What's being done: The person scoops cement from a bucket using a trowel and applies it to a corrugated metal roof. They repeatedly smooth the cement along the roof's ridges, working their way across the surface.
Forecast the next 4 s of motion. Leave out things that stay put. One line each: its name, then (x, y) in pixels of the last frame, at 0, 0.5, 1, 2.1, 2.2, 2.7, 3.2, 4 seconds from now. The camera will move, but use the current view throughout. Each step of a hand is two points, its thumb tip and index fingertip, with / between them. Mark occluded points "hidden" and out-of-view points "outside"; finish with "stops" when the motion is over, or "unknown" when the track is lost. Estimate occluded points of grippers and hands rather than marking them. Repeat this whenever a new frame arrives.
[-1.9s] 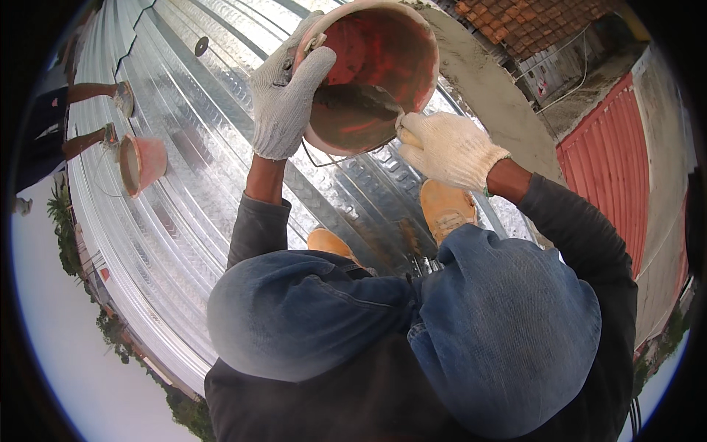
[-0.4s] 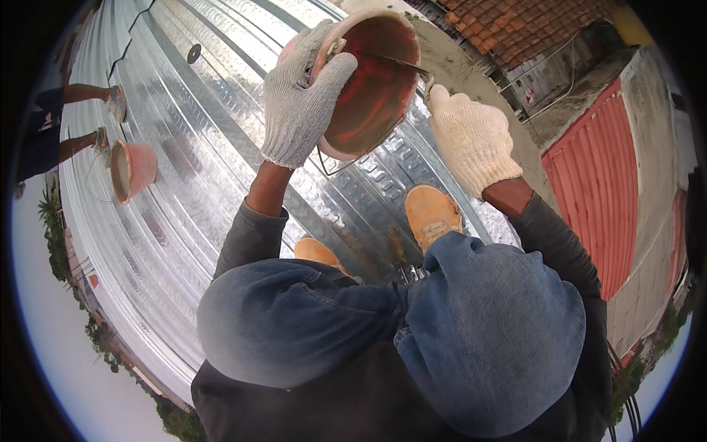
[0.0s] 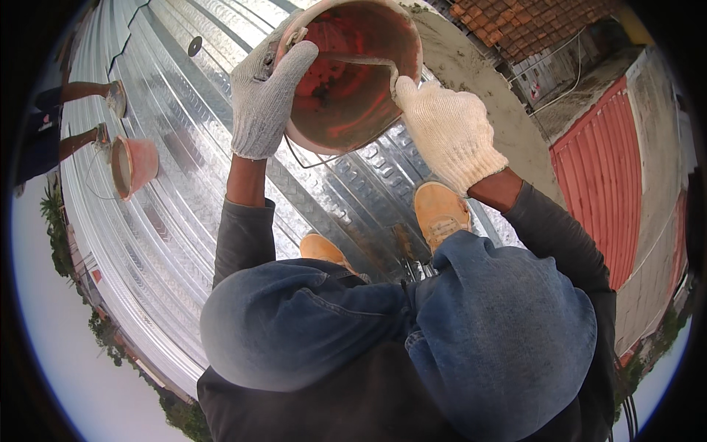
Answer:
empty red plastic bucket: (347, 75) (362, 78) (340, 70) (297, 93) (296, 94) (303, 97) (292, 97) (287, 92)
wooden-handled metal trowel: (359, 62) (363, 109) (339, 117) (480, 88) (472, 83) (434, 41) (497, 135) (533, 193)
left hand: (312, 48)/(301, 28) (335, 56)/(320, 32) (292, 51)/(282, 37) (218, 88)/(225, 78) (217, 91)/(222, 81) (223, 88)/(226, 80) (219, 87)/(223, 79) (219, 84)/(222, 74)
right hand: (418, 114)/(416, 100) (418, 149)/(419, 134) (384, 169)/(386, 177) (511, 105)/(522, 102) (504, 93)/(517, 93) (461, 47)/(477, 53) (528, 146)/(538, 155) (556, 203)/(565, 204)

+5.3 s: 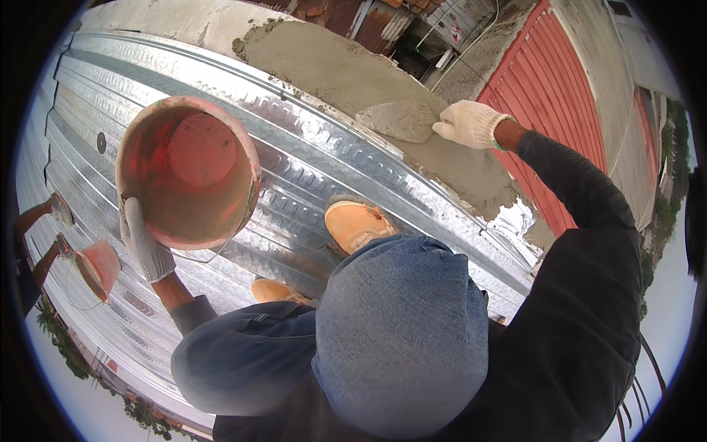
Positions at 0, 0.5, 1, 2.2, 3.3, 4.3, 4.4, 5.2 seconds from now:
empty red plastic bucket: (189, 172) (186, 173) (189, 173) (169, 324) (166, 346) stops
red bucket of cement: (97, 270) (97, 270) (97, 270) (97, 270) (104, 282) (177, 333) (175, 334) (185, 283)
wooden-handled metal trowel: (403, 120) (468, 181) (479, 105) (313, 53) (242, 103) (142, 275) stops
left hand: (131, 201)/(131, 188) (128, 200)/(127, 185) (129, 198)/(129, 180) (187, 353)/(183, 356) (119, 283)/(121, 295) (208, 345)/(198, 340) (210, 348)/(199, 343) (179, 311)/(179, 291)
right hand: (438, 127)/(452, 128) (491, 197)/(500, 200) (490, 161)/(498, 154) (350, 119)/(348, 96) (283, 147)/(284, 136) (157, 285)/(167, 270) (157, 286)/(167, 271) (161, 271)/(156, 249)

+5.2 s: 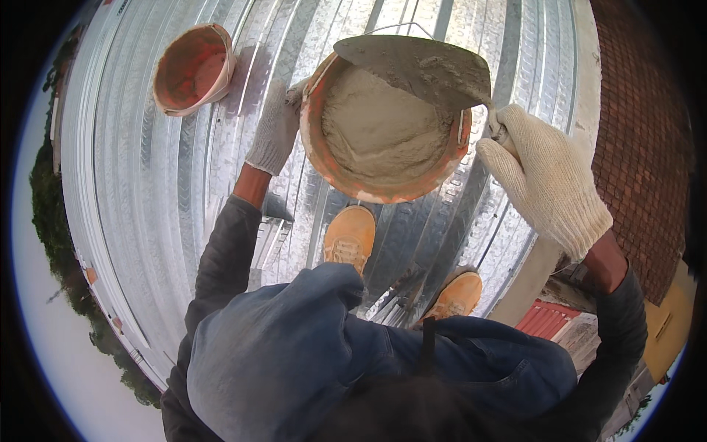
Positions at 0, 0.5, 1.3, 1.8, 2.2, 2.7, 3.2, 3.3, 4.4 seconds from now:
red bucket of cement: (386, 124) (440, 141) (322, 89) (324, 75) (324, 75) (324, 80) (321, 82) (325, 83) (326, 85)
wooden-handled metal trowel: (433, 75) (439, 187) (519, 272) (492, 364) (481, 340) (529, 282) (537, 253) (514, 293) (537, 258)
left hand: (290, 88)/(312, 81) (425, 113)/(418, 78) (273, 69)/(282, 62) (326, 19)/(319, 17) (333, 16)/(323, 16) (334, 18)/(323, 23) (329, 19)/(319, 22) (337, 22)/(325, 24) (336, 21)/(325, 27)
right hand: (486, 147)/(507, 140) (462, 227)/(476, 229) (506, 321)/(500, 320) (467, 374)/(463, 379) (468, 338)/(457, 331) (514, 281)/(502, 276) (521, 265)/(506, 270) (497, 303)/(483, 307) (521, 257)/(507, 254)

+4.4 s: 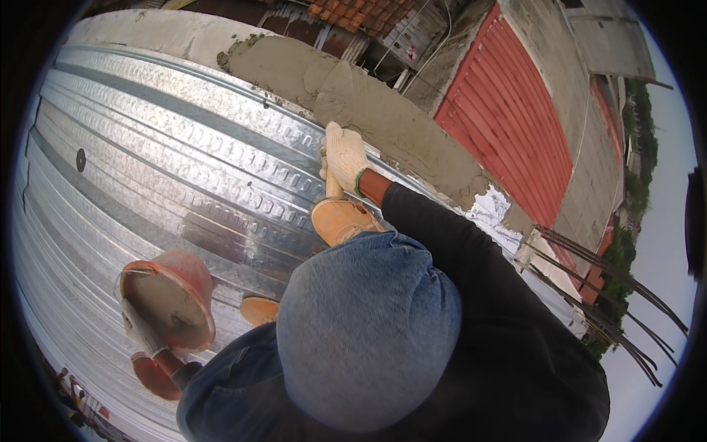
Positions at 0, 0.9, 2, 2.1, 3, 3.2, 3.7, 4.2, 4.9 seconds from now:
red bucket of cement: (168, 301) (172, 300) (170, 301) (169, 308) (177, 294) (177, 296) (190, 253) (192, 271) (193, 300)
wooden-handled metal trowel: (336, 99) (309, 55) (387, 123) (387, 125) (281, 128) (282, 114) (198, 239) (221, 288) (368, 93)
left hand: (123, 300)/(130, 297) (125, 299)/(130, 295) (124, 295)/(132, 294) (123, 305)/(129, 302) (145, 316)/(149, 300) (149, 318)/(148, 302) (165, 283)/(147, 261) (173, 312)/(153, 291) (176, 332)/(167, 321)
right hand: (329, 125)/(322, 144) (340, 53)/(364, 67) (420, 122)/(434, 122) (420, 126)/(434, 125) (309, 141)/(318, 155) (319, 140)/(329, 149) (241, 217)/(238, 195) (241, 275)/(267, 253) (391, 135)/(401, 127)

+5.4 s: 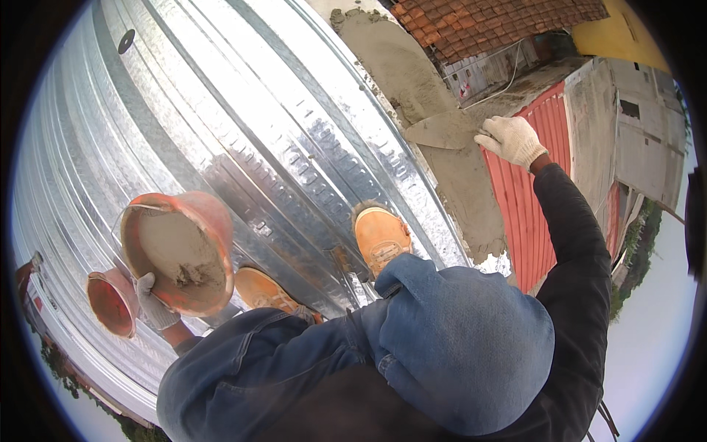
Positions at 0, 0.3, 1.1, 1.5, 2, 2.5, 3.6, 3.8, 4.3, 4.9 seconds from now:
red bucket of cement: (178, 252) (179, 257) (174, 264) (173, 265) (175, 262) (172, 262) (163, 246) (162, 245) (160, 241) (169, 248)
wooden-handled metal trowel: (446, 130) (427, 95) (416, 89) (452, 144) (413, 68) (419, 83) (431, 138) (450, 194) (484, 151) (453, 136)
left hand: (149, 276)/(144, 257) (151, 279)/(146, 262) (147, 287)/(146, 272) (145, 287)/(146, 270) (147, 283)/(147, 266) (144, 283)/(146, 267) (139, 272)/(144, 258) stops
right hand: (478, 139)/(492, 134) (465, 102)/(478, 105) (450, 90)/(466, 91) (485, 140)/(499, 137) (446, 62)/(461, 59) (455, 83)/(469, 83) (439, 174)/(443, 185) (460, 225)/(464, 232) (495, 177)/(491, 196) (472, 179)/(479, 173)

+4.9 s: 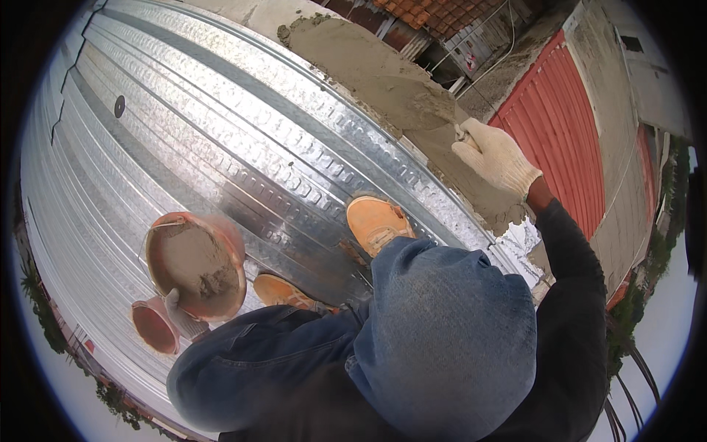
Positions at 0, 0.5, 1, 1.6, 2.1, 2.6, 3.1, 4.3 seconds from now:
red bucket of cement: (197, 265) (231, 224) (226, 217) (217, 221) (211, 225) stops
wooden-handled metal trowel: (429, 108) (242, 201) (254, 221) (413, 139) (495, 188) (447, 147) (397, 103) (478, 203)
left hand: (175, 293)/(176, 276) (201, 251)/(181, 219) (181, 229)/(175, 214) (176, 242)/(173, 226) (173, 246)/(172, 232) stops
right hand: (459, 147)/(468, 140) (297, 189)/(295, 167) (285, 214)/(297, 197) (453, 187)/(462, 182) (485, 224)/(479, 231) (436, 173)/(425, 188) (411, 132)/(418, 150) (499, 223)/(509, 228)

